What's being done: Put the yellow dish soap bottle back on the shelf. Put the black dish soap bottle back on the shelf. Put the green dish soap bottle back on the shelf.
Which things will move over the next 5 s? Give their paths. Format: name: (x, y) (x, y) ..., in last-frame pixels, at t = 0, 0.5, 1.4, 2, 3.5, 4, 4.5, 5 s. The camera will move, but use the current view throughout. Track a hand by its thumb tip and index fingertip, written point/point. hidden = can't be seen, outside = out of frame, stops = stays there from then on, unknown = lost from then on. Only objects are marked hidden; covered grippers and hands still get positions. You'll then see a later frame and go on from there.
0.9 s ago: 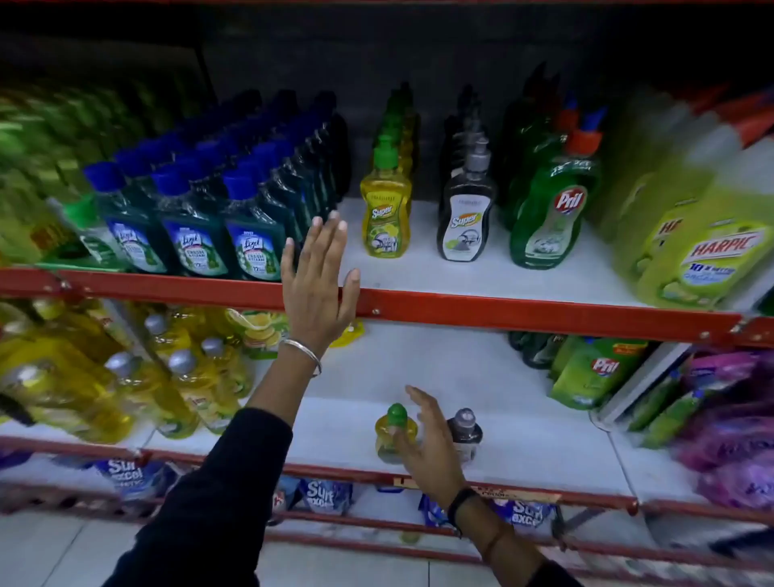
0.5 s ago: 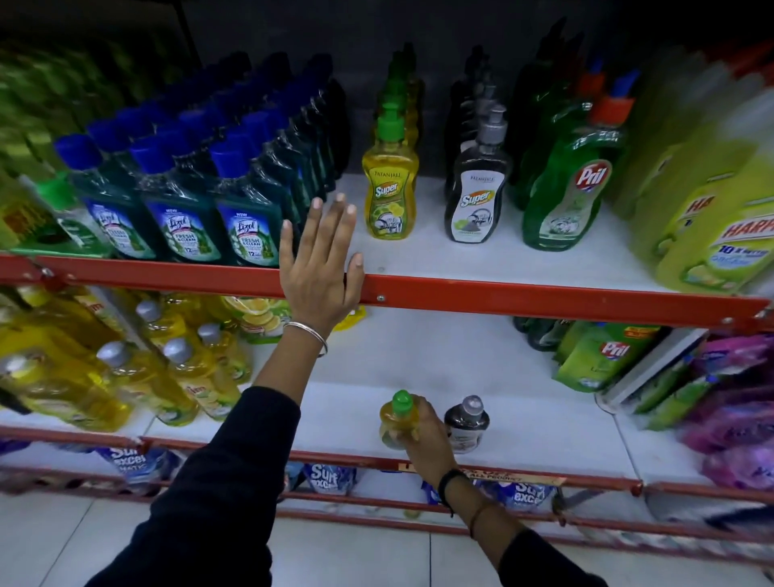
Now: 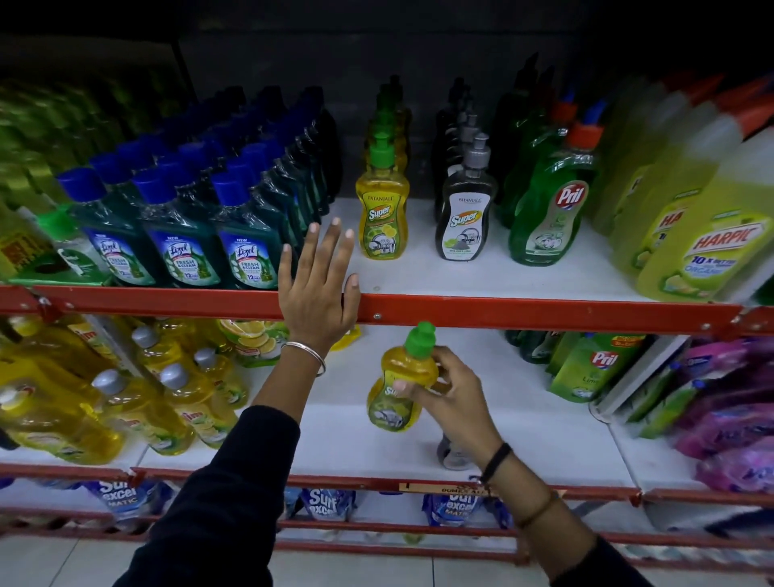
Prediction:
yellow dish soap bottle with green cap: (402, 382) (422, 226) (382, 229) stops
black dish soap bottle with grey cap: (452, 453) (452, 453) (452, 453) (466, 443) (476, 238) stops
left hand: (351, 266)/(341, 222) (349, 265)/(338, 221) (348, 266)/(336, 222) (351, 263)/(334, 221) (355, 265)/(340, 223) (461, 245)/(451, 195) (461, 239)/(438, 189) (461, 238)/(438, 190)
right hand: (395, 387)/(408, 355) (421, 214)/(435, 187) (429, 258)/(438, 236) (462, 458)/(460, 417) (477, 230)/(489, 197) (651, 235)/(671, 214) outside outside

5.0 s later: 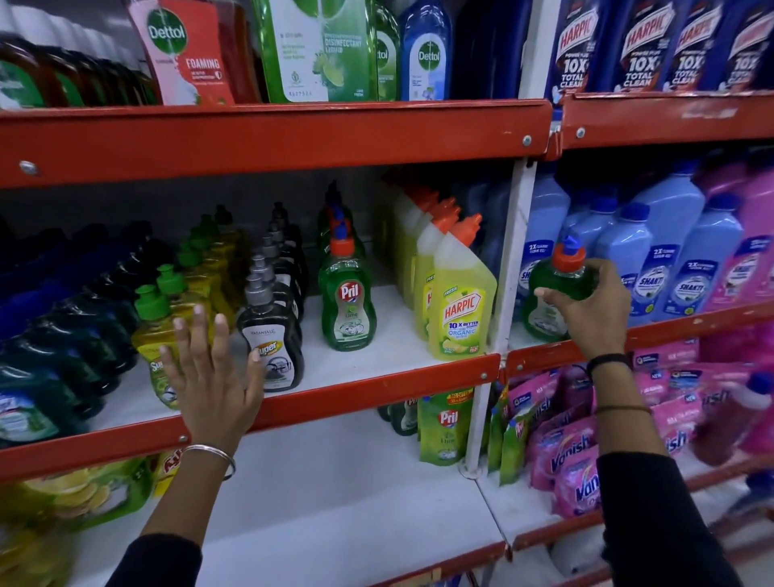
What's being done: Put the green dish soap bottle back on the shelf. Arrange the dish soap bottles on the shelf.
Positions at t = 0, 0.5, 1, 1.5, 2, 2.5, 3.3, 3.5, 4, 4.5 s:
yellow dish soap bottle with green cap: (158, 346) (158, 346) (158, 346) (158, 346) (158, 346) (158, 346) (158, 346) (158, 346) (158, 346) (154, 362)
green Pril dish soap bottle: (558, 294) (460, 307) (353, 314) (347, 321) stops
left hand: (248, 346)/(210, 310) (247, 346)/(208, 311) (255, 347)/(220, 310) (254, 357)/(229, 323) (309, 330)/(315, 297) (277, 352)/(302, 324) (194, 351)/(231, 317) (192, 350)/(231, 315) (59, 372)/(96, 327) (40, 376)/(118, 324)
right hand: (537, 290)/(577, 267) (436, 283)/(471, 254) (343, 299)/(359, 273) (369, 296)/(378, 278) (414, 313)/(379, 305) (389, 333)/(372, 320) (289, 328)/(286, 316) (285, 332)/(285, 316) (176, 387)/(201, 341) (171, 348)/(194, 327)

